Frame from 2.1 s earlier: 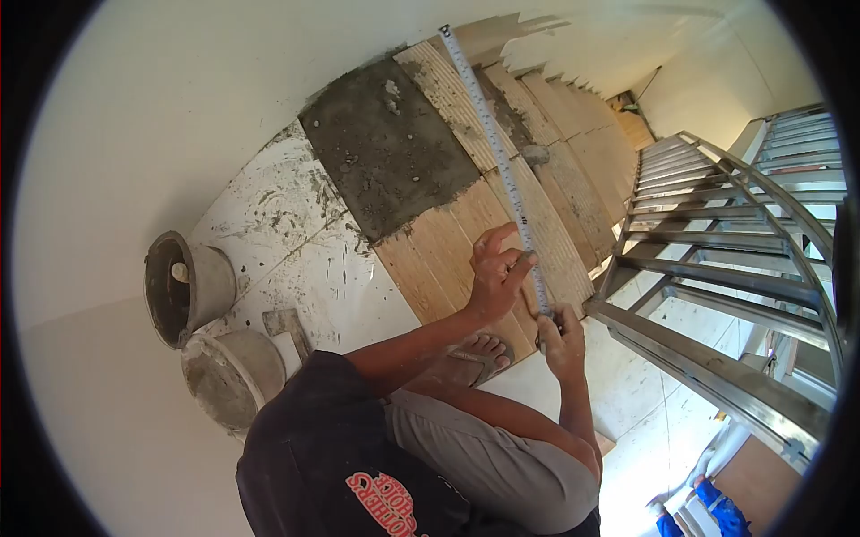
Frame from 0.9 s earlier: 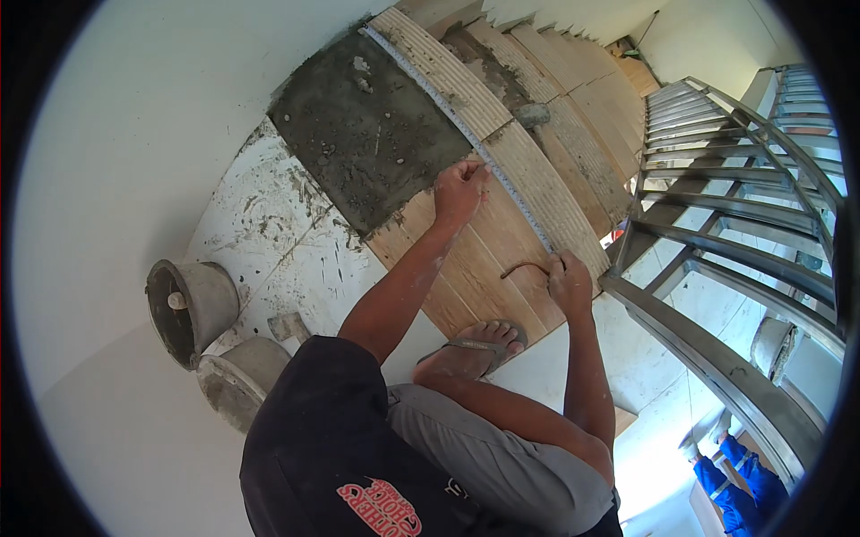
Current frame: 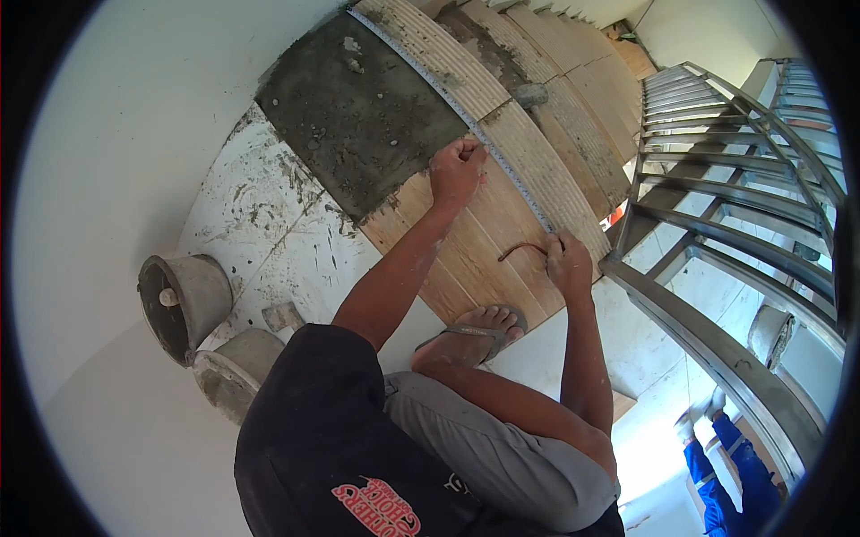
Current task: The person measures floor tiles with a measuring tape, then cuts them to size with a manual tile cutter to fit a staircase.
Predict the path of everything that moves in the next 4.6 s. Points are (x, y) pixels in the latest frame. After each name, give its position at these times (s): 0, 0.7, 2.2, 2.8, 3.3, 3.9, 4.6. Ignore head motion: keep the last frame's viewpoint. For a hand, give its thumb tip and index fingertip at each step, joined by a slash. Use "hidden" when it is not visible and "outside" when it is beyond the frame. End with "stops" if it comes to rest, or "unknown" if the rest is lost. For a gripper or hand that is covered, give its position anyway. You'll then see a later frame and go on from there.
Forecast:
tape measure: (555, 244) (554, 241) (545, 256) (547, 267) (489, 305) (461, 331) (458, 330)
left hand: (487, 148)/(483, 152) (490, 160)/(472, 132) (469, 142)/(466, 142) (476, 142)/(472, 148) (385, 225)/(384, 229) (372, 229)/(373, 231) (369, 228)/(370, 232)
right hand: (553, 238)/(553, 242) (551, 237)/(554, 240) (544, 243)/(544, 250) (544, 249)/(545, 260) (490, 297)/(493, 302) (453, 317)/(458, 320) (450, 315)/(454, 317)

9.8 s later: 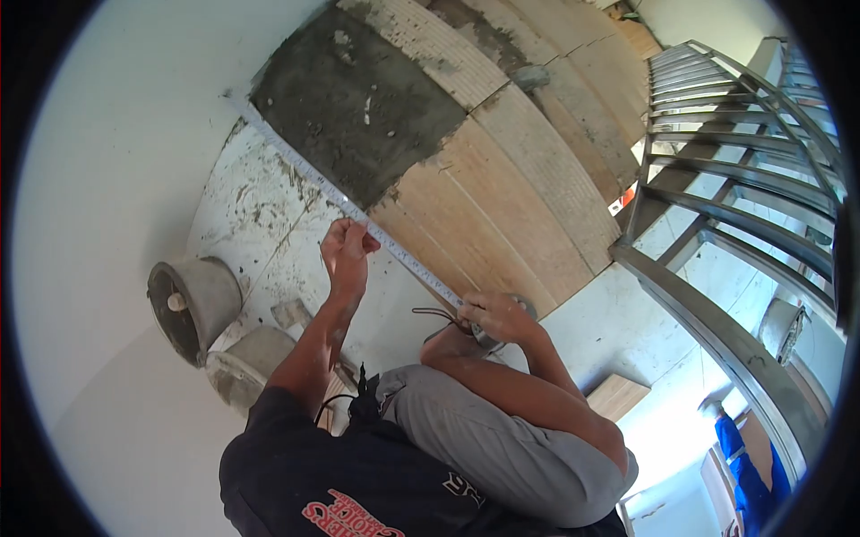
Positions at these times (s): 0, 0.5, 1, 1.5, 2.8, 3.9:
tape measure: (477, 326) (523, 323) (544, 344) (533, 345) (558, 494) outside
left hand: (360, 223)/(364, 228) (491, 183)/(488, 180) (533, 196)/(527, 193) (474, 246)/(472, 244) (584, 427)/(572, 371) (578, 475)/(581, 471)
right hand: (466, 310)/(467, 317) (520, 302)/(512, 321) (529, 332)/(521, 339) (527, 327)/(520, 335) (561, 493)/(555, 490) outside

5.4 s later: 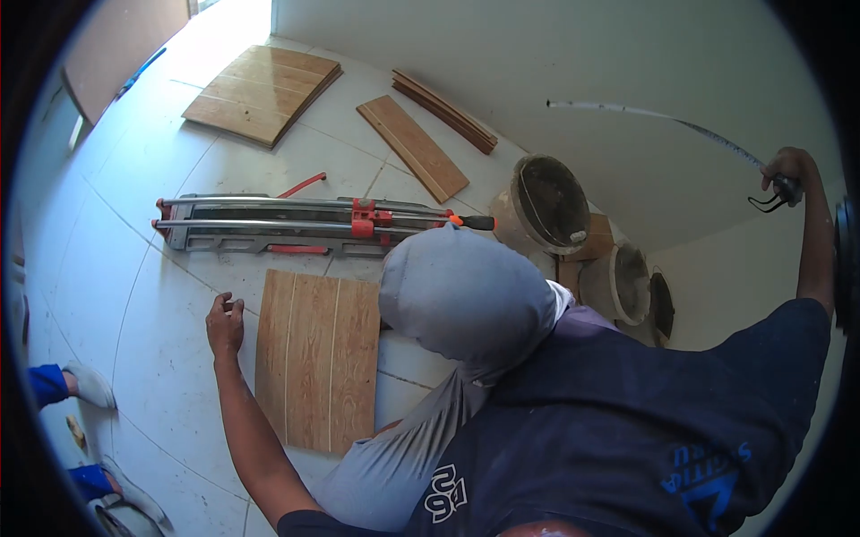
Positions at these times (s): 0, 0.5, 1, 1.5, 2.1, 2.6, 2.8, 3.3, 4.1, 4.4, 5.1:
tape measure: (786, 188) (473, 142) (312, 239) (320, 255) (341, 289) (326, 346) (327, 352) (348, 370) (400, 439) (388, 451) (367, 444)
left hand: (237, 301)/(227, 294) (230, 380)/(220, 379) (367, 464)/(376, 466) (384, 481)/(394, 478) (257, 314)/(246, 314) (300, 345)/(313, 326) (297, 354)/(307, 340) (332, 360)/(350, 360) (382, 429)/(393, 428) (370, 442)/(382, 439) (345, 433)/(360, 431)
right hand: (766, 169)/(772, 186) (442, 118)/(443, 137) (285, 230)/(291, 244) (293, 257)/(306, 266) (314, 291)/(322, 307) (296, 335)/(304, 348) (296, 338)/(305, 345) (245, 277)/(250, 294) (243, 137)/(246, 148) (279, 195)/(289, 202) (454, 265)/(450, 267)

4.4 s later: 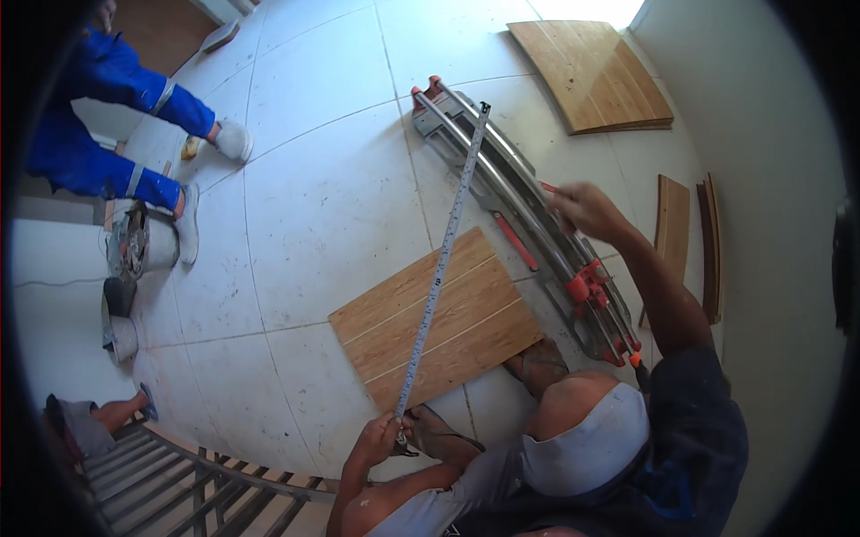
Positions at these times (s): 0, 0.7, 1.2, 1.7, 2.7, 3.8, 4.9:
tape measure: (399, 438) (393, 418) (404, 429) (385, 445) (326, 359) (321, 343) (312, 337)
left hand: (398, 421)/(407, 427) (391, 396)/(401, 404) (402, 407)/(413, 416) (404, 443)/(408, 433) (336, 351)/(330, 347) (326, 330)/(323, 333) (321, 322)/(316, 326)
right hand: (553, 202)/(555, 215) (599, 398)/(594, 391) (541, 204)/(538, 176) (478, 149)/(467, 143) (454, 233)/(452, 228) (482, 313)/(470, 294) (455, 256)/(455, 248)

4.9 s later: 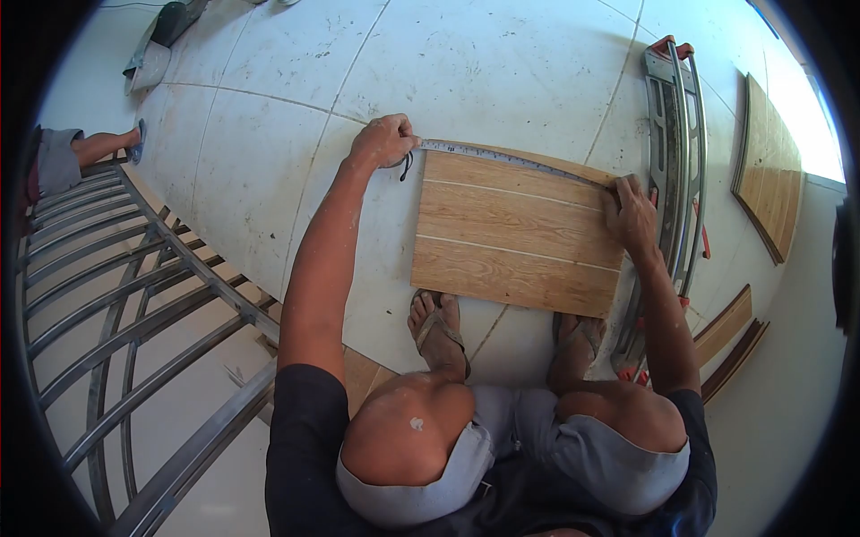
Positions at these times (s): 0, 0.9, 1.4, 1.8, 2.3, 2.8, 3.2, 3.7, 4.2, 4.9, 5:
right hand: (611, 192)/(617, 186) (610, 185)/(613, 178) (628, 186)/(630, 179) stops

